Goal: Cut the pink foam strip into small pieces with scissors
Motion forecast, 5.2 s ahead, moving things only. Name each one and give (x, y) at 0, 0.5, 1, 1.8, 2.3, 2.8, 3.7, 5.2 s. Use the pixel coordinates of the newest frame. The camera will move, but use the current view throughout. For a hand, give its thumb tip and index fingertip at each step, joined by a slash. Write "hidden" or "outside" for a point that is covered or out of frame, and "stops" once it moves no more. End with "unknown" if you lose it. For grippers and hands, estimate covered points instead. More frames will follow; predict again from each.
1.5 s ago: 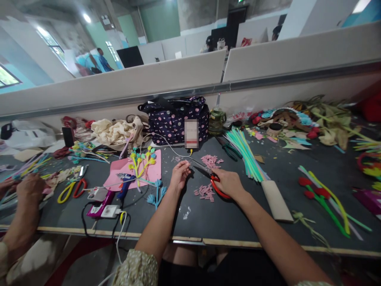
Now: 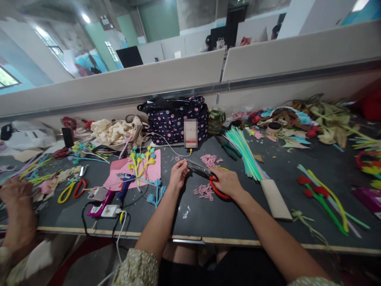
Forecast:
left hand: (188, 163)/(186, 162) (188, 162)/(185, 161) (189, 163)/(186, 162) (189, 163)/(186, 162) (189, 164)/(187, 163) (187, 162)/(185, 162) (205, 179)/(206, 175) (189, 165)/(186, 165)

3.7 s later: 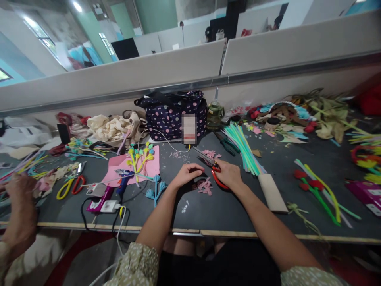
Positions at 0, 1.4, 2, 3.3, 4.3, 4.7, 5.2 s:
red-handled scissors: (213, 167) (212, 166) (222, 159) (224, 164) (216, 163) stops
left hand: (203, 174)/(204, 170) (188, 160)/(185, 161) (194, 163)/(196, 163) (199, 167)/(201, 165) (207, 173)/(209, 163) (207, 174)/(209, 163) (197, 161)/(197, 156)
right hand: (215, 168)/(213, 163) (214, 169)/(212, 165) (223, 161)/(224, 156) (228, 167)/(228, 167) (218, 166)/(218, 159) stops

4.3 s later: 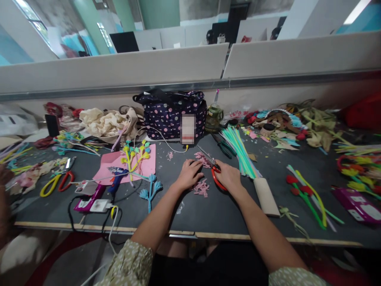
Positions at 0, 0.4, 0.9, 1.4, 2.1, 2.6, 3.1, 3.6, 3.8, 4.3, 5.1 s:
red-handled scissors: (213, 165) (213, 166) (214, 164) (211, 167) (209, 166) (210, 166) (213, 164) (222, 165) (219, 162) (212, 166) (205, 174)
small pink foam strip: hidden hidden (196, 159) (189, 156) (194, 162) (203, 167) (191, 160) (191, 161) (191, 161) (190, 162) (181, 161)
left hand: (203, 174)/(206, 165) (204, 175)/(206, 164) (195, 162)/(195, 157) (189, 159)/(188, 157) (195, 162)/(194, 161) (201, 168)/(201, 167) (191, 161)/(189, 158) (187, 167)/(190, 166) (187, 167)/(189, 168) (191, 163)/(191, 164) (183, 157)/(182, 157)
right hand: (215, 168)/(215, 161) (214, 168)/(215, 160) (216, 167)/(215, 158) (213, 170)/(211, 160) (210, 169)/(209, 159) (210, 169)/(208, 159) (215, 167)/(212, 158) (223, 166)/(223, 166) (221, 165)/(219, 159) (213, 168)/(211, 161) (207, 178)/(204, 173)

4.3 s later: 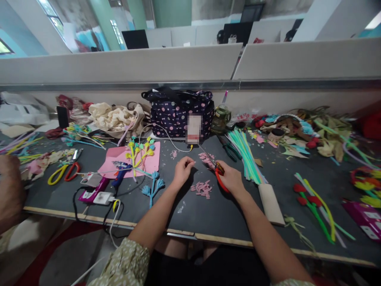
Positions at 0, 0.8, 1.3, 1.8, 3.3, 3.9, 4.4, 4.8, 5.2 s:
red-handled scissors: (215, 168) (208, 175) stops
small pink foam strip: (194, 162) (185, 160) (184, 159) (185, 159) (185, 160) (178, 157) (177, 156) (180, 157) (183, 158)
left hand: (194, 163)/(194, 163) (187, 156)/(186, 156) (186, 157)/(185, 156) (187, 156)/(185, 156) (188, 157)/(186, 158) (183, 155)/(182, 157) (181, 154)/(180, 157) (184, 156)/(182, 156) (186, 157)/(184, 156)
right hand: (217, 170)/(215, 163) (210, 179)/(207, 173) (209, 179)/(206, 176) (209, 179)/(206, 175) (207, 179)/(207, 177) (208, 177)/(207, 167) (210, 176)/(209, 165) (210, 178)/(207, 167) (209, 178)/(207, 168)

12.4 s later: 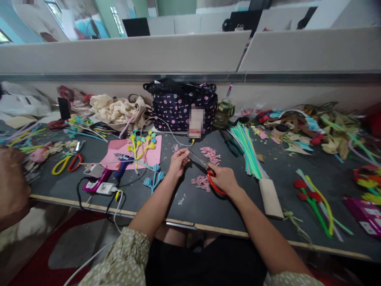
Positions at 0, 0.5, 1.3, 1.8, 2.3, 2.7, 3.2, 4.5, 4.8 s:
right hand: (210, 173)/(209, 170) (213, 170)/(212, 159) (213, 169)/(212, 158) (213, 170)/(209, 161) (213, 170)/(209, 161) (212, 171)/(209, 162) stops

